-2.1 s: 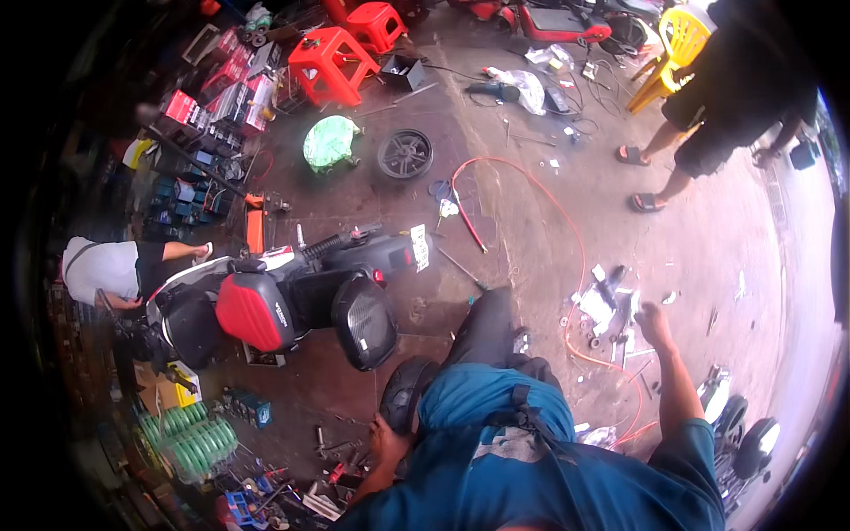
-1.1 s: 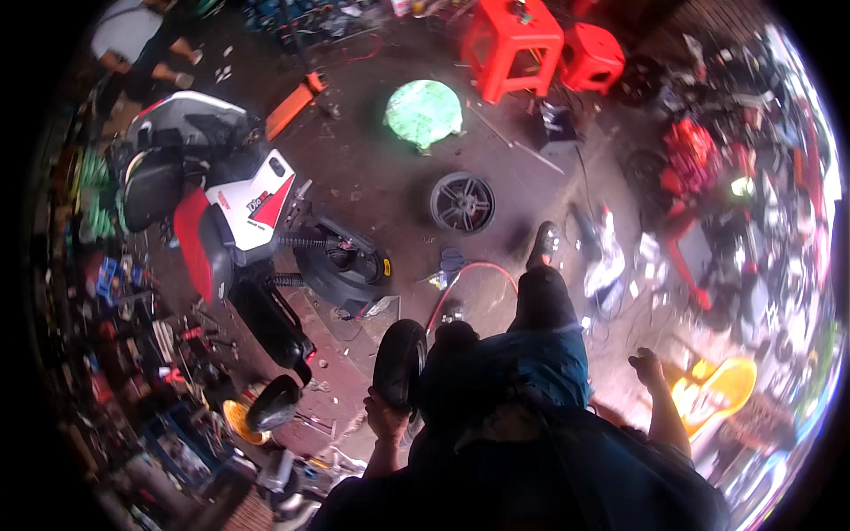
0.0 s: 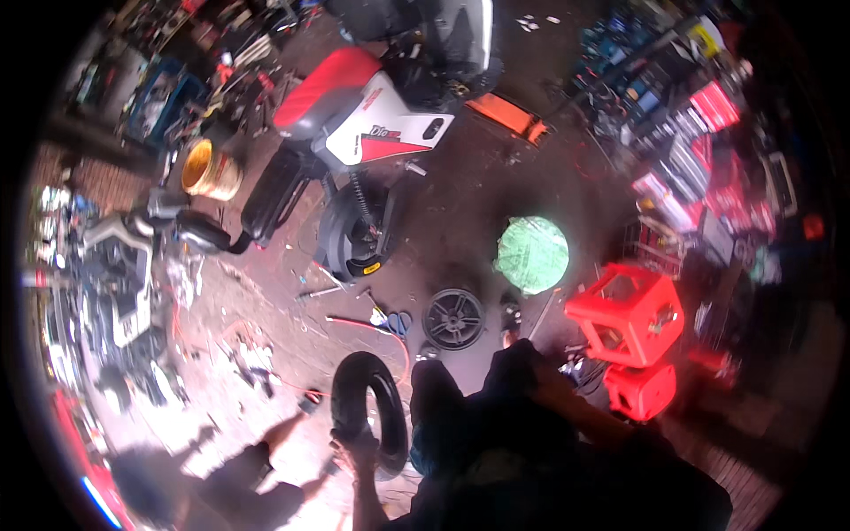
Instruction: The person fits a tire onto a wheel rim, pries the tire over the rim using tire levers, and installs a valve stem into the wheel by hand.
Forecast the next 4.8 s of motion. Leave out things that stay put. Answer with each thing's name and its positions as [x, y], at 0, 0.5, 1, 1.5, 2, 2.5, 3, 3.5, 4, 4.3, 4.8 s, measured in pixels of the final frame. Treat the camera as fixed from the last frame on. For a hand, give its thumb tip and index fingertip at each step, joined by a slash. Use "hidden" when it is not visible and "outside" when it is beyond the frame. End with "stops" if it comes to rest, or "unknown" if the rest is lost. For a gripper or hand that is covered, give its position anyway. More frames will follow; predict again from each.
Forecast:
black tire with yellow label: [369, 414] [393, 428] [413, 410] [444, 398] [462, 383] [464, 379] [472, 387] [476, 375] [484, 371] [483, 369] [486, 354]
left hand: [368, 433]/[325, 425] [404, 443]/[364, 449] [433, 421]/[408, 444] [476, 394]/[458, 422] [494, 385]/[478, 416] [497, 375]/[479, 407] [505, 376]/[493, 410] [511, 361]/[499, 390] [519, 356]/[508, 386] [520, 355]/[509, 386] [527, 366]/[527, 360]
right hand: [523, 381]/[528, 352] [596, 385]/[570, 369] [489, 314]/[476, 316] [436, 279]/[432, 262] [419, 319]/[411, 311] [441, 323]/[431, 319] [449, 326]/[438, 328] [450, 351]/[444, 348] [465, 359]/[450, 354] [468, 358]/[453, 353] [456, 357]/[433, 344]

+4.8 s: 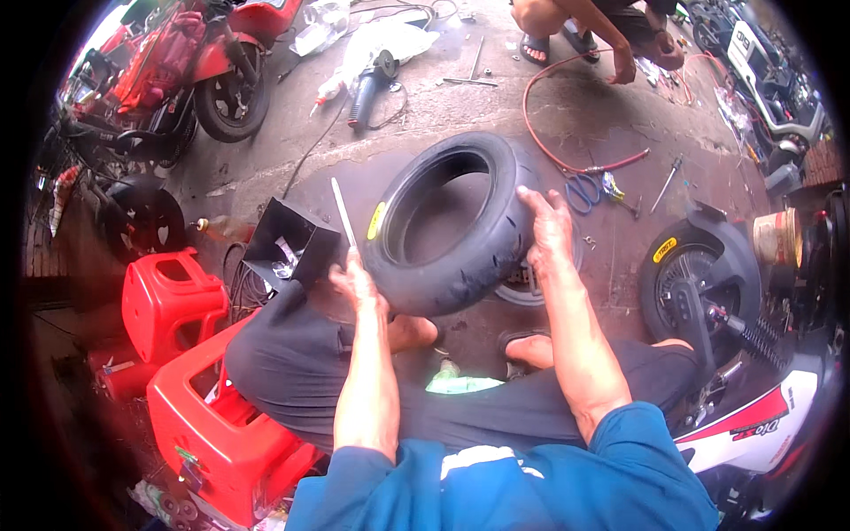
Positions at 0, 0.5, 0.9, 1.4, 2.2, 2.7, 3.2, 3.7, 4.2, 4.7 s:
black tire with yellow label: [449, 222] [474, 224] [502, 236] [532, 246] [536, 250] [526, 240] [526, 239] [527, 232] [541, 244] [544, 251]
left hand: [355, 243]/[358, 251] [384, 246]/[395, 247] [401, 245]/[411, 245] [407, 232]/[422, 230] [431, 237]/[429, 235] [442, 214]/[436, 214] [427, 199]/[426, 201] [437, 200]/[429, 199] [473, 187]/[464, 172] [324, 313]/[290, 285]
right hand: [528, 186]/[555, 187] [547, 192]/[572, 197] [598, 242]/[610, 234] [627, 276]/[625, 258] [621, 289]/[621, 275] [598, 284]/[598, 275] [573, 269]/[584, 277] [579, 275]/[592, 290] [577, 269]/[611, 275] [623, 289]/[630, 297]

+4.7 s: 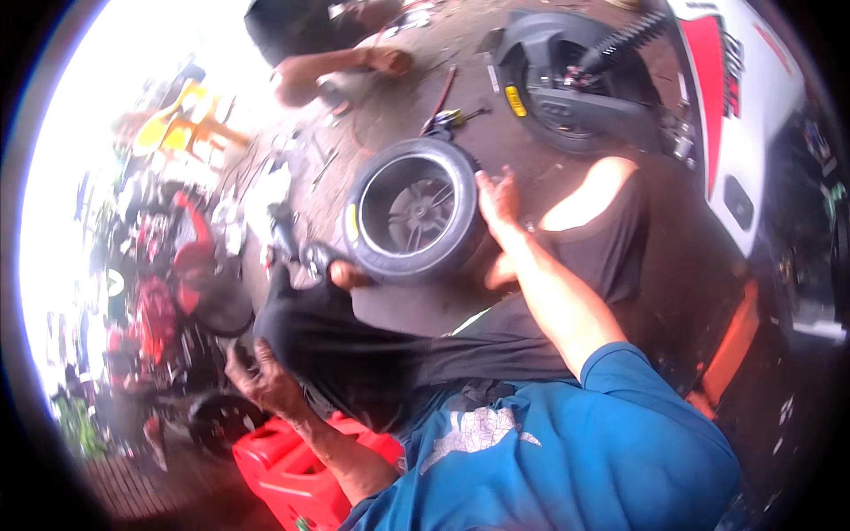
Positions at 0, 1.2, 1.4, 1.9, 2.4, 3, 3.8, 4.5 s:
black tire with yellow label: [412, 211] [423, 209] [427, 216] [424, 209] [422, 214] [425, 212] [423, 213] [445, 227]
left hand: [267, 337]/[250, 335] [268, 294]/[272, 292] [351, 245]/[340, 247] [358, 220]/[355, 236] [365, 227]/[359, 242] [371, 236]/[369, 250] [362, 229]/[358, 247] [352, 293]/[356, 305]
right hand: [488, 166]/[517, 162] [461, 146]/[502, 137] [454, 149]/[494, 140] [451, 142]/[494, 145] [452, 151]/[489, 151] [459, 151]/[478, 161] [453, 149]/[467, 161] [490, 150]/[490, 161]

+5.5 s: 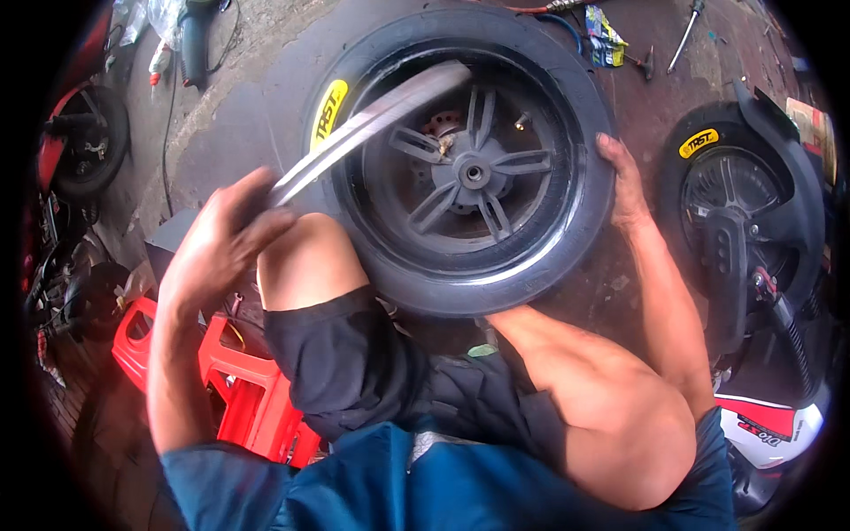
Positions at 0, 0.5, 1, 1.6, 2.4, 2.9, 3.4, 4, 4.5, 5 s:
black tire with yellow label: [460, 162] [460, 163] [459, 170] [466, 170] [470, 146] [475, 141] [454, 153] [472, 149] [475, 151] [474, 138]
flat metal tire lever: [361, 130] [458, 148] [469, 149] [474, 154] [470, 149] [460, 150] [471, 168] [574, 208] [461, 240] outside
left hand: [303, 202]/[289, 188] [409, 164]/[397, 151] [415, 162]/[412, 145] [420, 162]/[414, 149] [402, 165]/[392, 153] [410, 153]/[402, 140] [445, 198]/[441, 186] [600, 253]/[586, 270] [379, 262]/[369, 253] [331, 36]/[328, 43]
right hand: [602, 132]/[584, 125] [605, 130]/[586, 121] [611, 133]/[590, 121] [617, 139]/[596, 130] [592, 141]/[587, 127] [598, 141]/[596, 125] [602, 145]/[594, 132] [616, 153]/[594, 130] [612, 157]/[592, 138] [612, 143]/[608, 155]

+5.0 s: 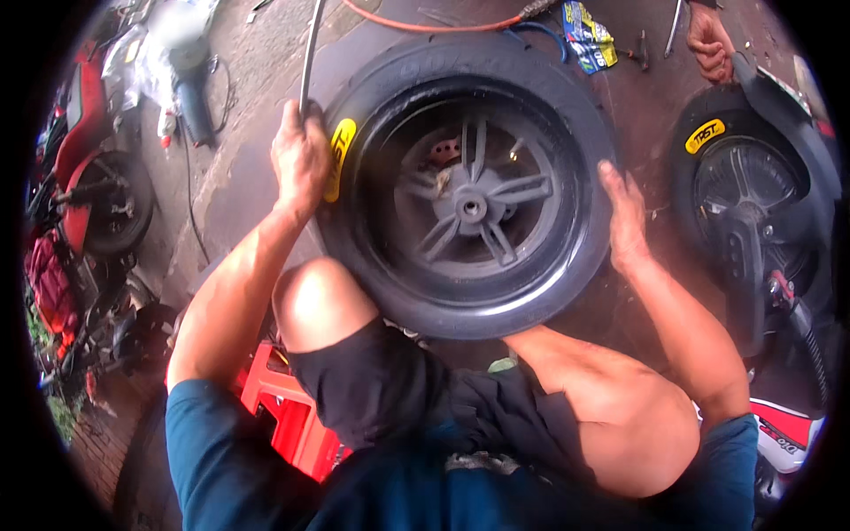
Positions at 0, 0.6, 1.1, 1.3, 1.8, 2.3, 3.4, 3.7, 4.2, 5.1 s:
black tire with yellow label: [465, 186] [466, 192] [467, 196] [470, 192] [477, 200] [484, 192] [473, 202] [466, 202] [478, 200] [480, 205]
flat metal tire lever: [311, 56] [304, 88] [312, 93] [319, 91] [441, 205] [358, 142] [284, 222] [405, 210] [459, 207] [480, 211]
left hand: [312, 107]/[313, 111] [317, 144]/[321, 149] [325, 142]/[328, 148] [328, 143]/[331, 147] [356, 223]/[351, 218] [433, 182]/[416, 167] [271, 318]/[277, 272] [339, 339]/[353, 311] [400, 204]/[421, 191] [418, 207]/[436, 198]
right hand: [606, 167]/[611, 169] [588, 178]/[601, 170] [585, 177]/[601, 169] [580, 179]/[599, 169] [591, 180]/[592, 170] [587, 184]/[587, 164] [595, 173]/[585, 157] [595, 171]/[583, 160] [600, 169]/[585, 165] [590, 172]/[580, 167]

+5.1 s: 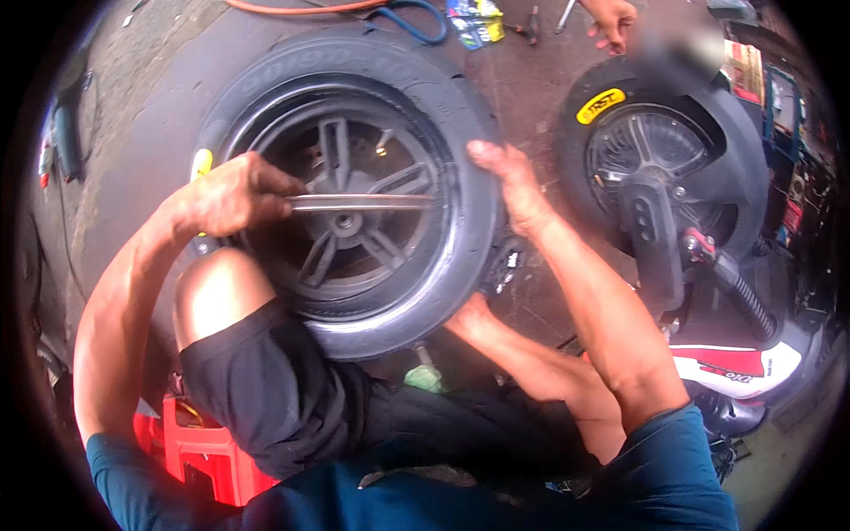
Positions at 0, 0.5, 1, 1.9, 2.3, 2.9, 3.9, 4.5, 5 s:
black tire with yellow label: [348, 196] [339, 196] [347, 196] [351, 202] [352, 212] [335, 209] [334, 221] [334, 198] [350, 212]
flat metal tire lever: [348, 203] [345, 245] [428, 306] [458, 297] [467, 297] [326, 187] [346, 114] [144, 255] [311, 232]
left hand: [277, 208]/[297, 195] [314, 277]/[335, 265] [446, 342]/[438, 338] [482, 349]/[477, 344] [488, 354]/[484, 346] [249, 167]/[259, 150] [305, 77]/[297, 65] [111, 288]/[94, 288] [266, 234]/[238, 221]
right hand: [472, 143]/[459, 142] [481, 145]/[464, 136] [486, 152]/[474, 143] [486, 178]/[489, 167] [484, 184]/[484, 173] [471, 162]/[489, 158] [470, 149]/[493, 147] [475, 148]/[496, 147] [478, 211]/[508, 198]

